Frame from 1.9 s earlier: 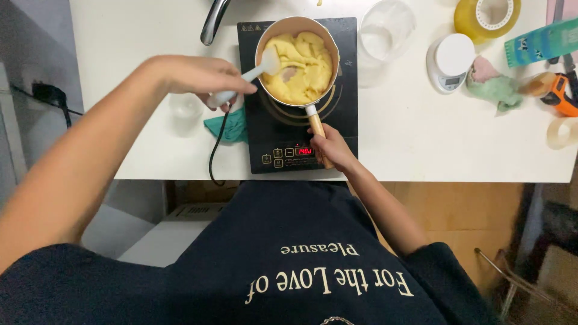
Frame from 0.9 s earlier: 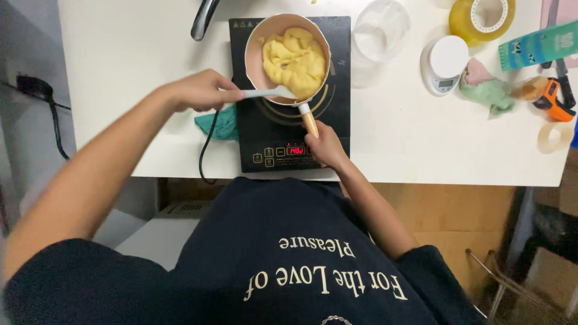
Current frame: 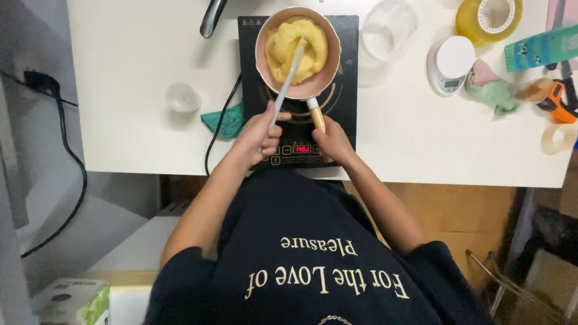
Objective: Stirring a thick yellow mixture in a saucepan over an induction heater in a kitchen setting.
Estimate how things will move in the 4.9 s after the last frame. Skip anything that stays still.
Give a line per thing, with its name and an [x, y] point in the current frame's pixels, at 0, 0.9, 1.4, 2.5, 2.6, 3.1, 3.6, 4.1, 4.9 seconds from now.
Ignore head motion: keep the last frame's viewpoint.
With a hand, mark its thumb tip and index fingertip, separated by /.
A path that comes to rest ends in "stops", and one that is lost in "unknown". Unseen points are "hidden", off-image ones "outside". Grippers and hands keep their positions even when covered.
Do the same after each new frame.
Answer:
pale silicone spatula: [285, 88] [265, 56] [274, 75] [298, 68] [290, 59] [272, 73] [291, 79] [300, 72] [291, 60]
left hand: [269, 105]/[282, 119] [233, 66]/[247, 53] [243, 98]/[245, 87] [271, 72]/[264, 78] [255, 65]/[248, 72] [237, 85]/[238, 79] [273, 94]/[297, 86] [314, 84]/[309, 88] [306, 86]/[292, 89]

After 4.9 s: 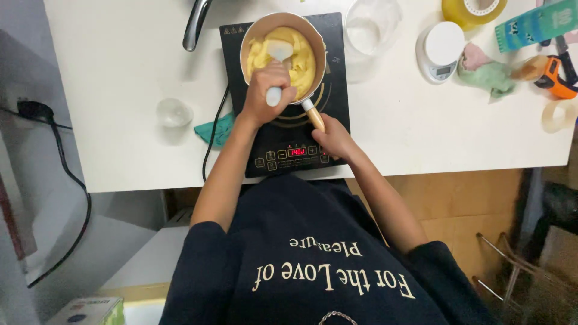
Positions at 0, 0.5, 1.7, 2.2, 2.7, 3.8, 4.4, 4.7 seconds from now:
pale silicone spatula: [277, 65] [283, 71] [273, 83] [283, 86] [287, 85] [290, 58] [271, 58] [284, 89]
left hand: [294, 89]/[281, 93] [291, 91]/[282, 95] [291, 106]/[279, 115] [287, 95]/[284, 105] [290, 94]/[287, 106] [305, 77]/[294, 82] [279, 73]/[273, 79] [284, 98]/[275, 110]

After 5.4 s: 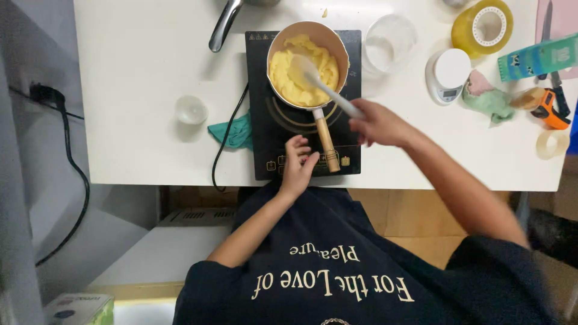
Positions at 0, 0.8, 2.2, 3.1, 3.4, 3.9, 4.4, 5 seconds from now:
pale silicone spatula: [331, 93] [341, 104] [333, 69] [308, 81] [324, 91] [317, 100] [317, 92] [311, 93]
left hand: [320, 156]/[302, 134] [299, 134]/[301, 147] [287, 130]/[282, 135] [299, 136]/[294, 141] [299, 135]/[294, 141] [308, 136]/[306, 140] stops
right hand: [351, 124]/[347, 111] [360, 113]/[371, 110] [369, 76]/[351, 67] [333, 99]/[318, 86] [356, 95]/[338, 90] [342, 111]/[326, 104] [338, 111]/[329, 103] [334, 105]/[323, 98]

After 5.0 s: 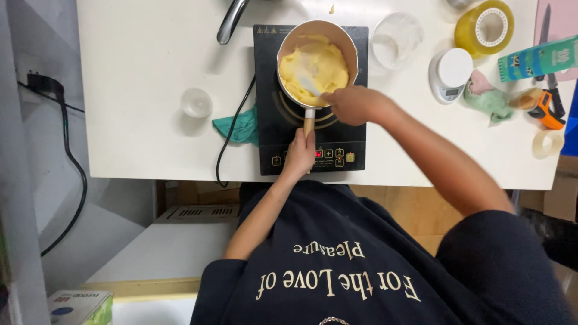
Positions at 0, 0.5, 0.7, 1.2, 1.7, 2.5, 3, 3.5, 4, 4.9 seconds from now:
pale silicone spatula: [316, 91] [327, 82] [327, 83] [336, 53] [353, 48] [359, 57] [372, 58] [350, 103] [359, 88] [330, 81]
saucepan with wooden handle: [317, 67] [312, 70] [312, 67] [318, 71] [326, 78] stops
left hand: [310, 133]/[307, 137] [309, 134]/[307, 139] [308, 131]/[306, 138] [306, 136]/[303, 141] [304, 139]/[301, 142] [304, 138]/[299, 141] [302, 134]/[299, 140] [300, 133]/[296, 138] [295, 131]/[292, 138] [299, 132]/[297, 131]
right hand: [339, 103]/[327, 96] [350, 98]/[337, 85] [346, 94]/[338, 90] [366, 59]/[359, 54] [389, 40]/[377, 37] [396, 50]/[380, 41] [394, 52]/[398, 47] [366, 116]/[356, 108] [390, 102]/[376, 89] [353, 97]/[333, 85]

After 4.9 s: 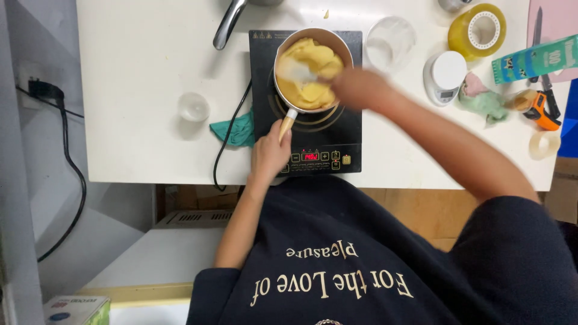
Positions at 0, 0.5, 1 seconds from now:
pale silicone spatula: [318, 79] [326, 61] [329, 59]
left hand: [288, 130]/[286, 129] [290, 136]/[281, 118] [298, 140]/[295, 128]
right hand: [341, 94]/[321, 83] [348, 80]/[333, 69] [351, 78]/[335, 69]

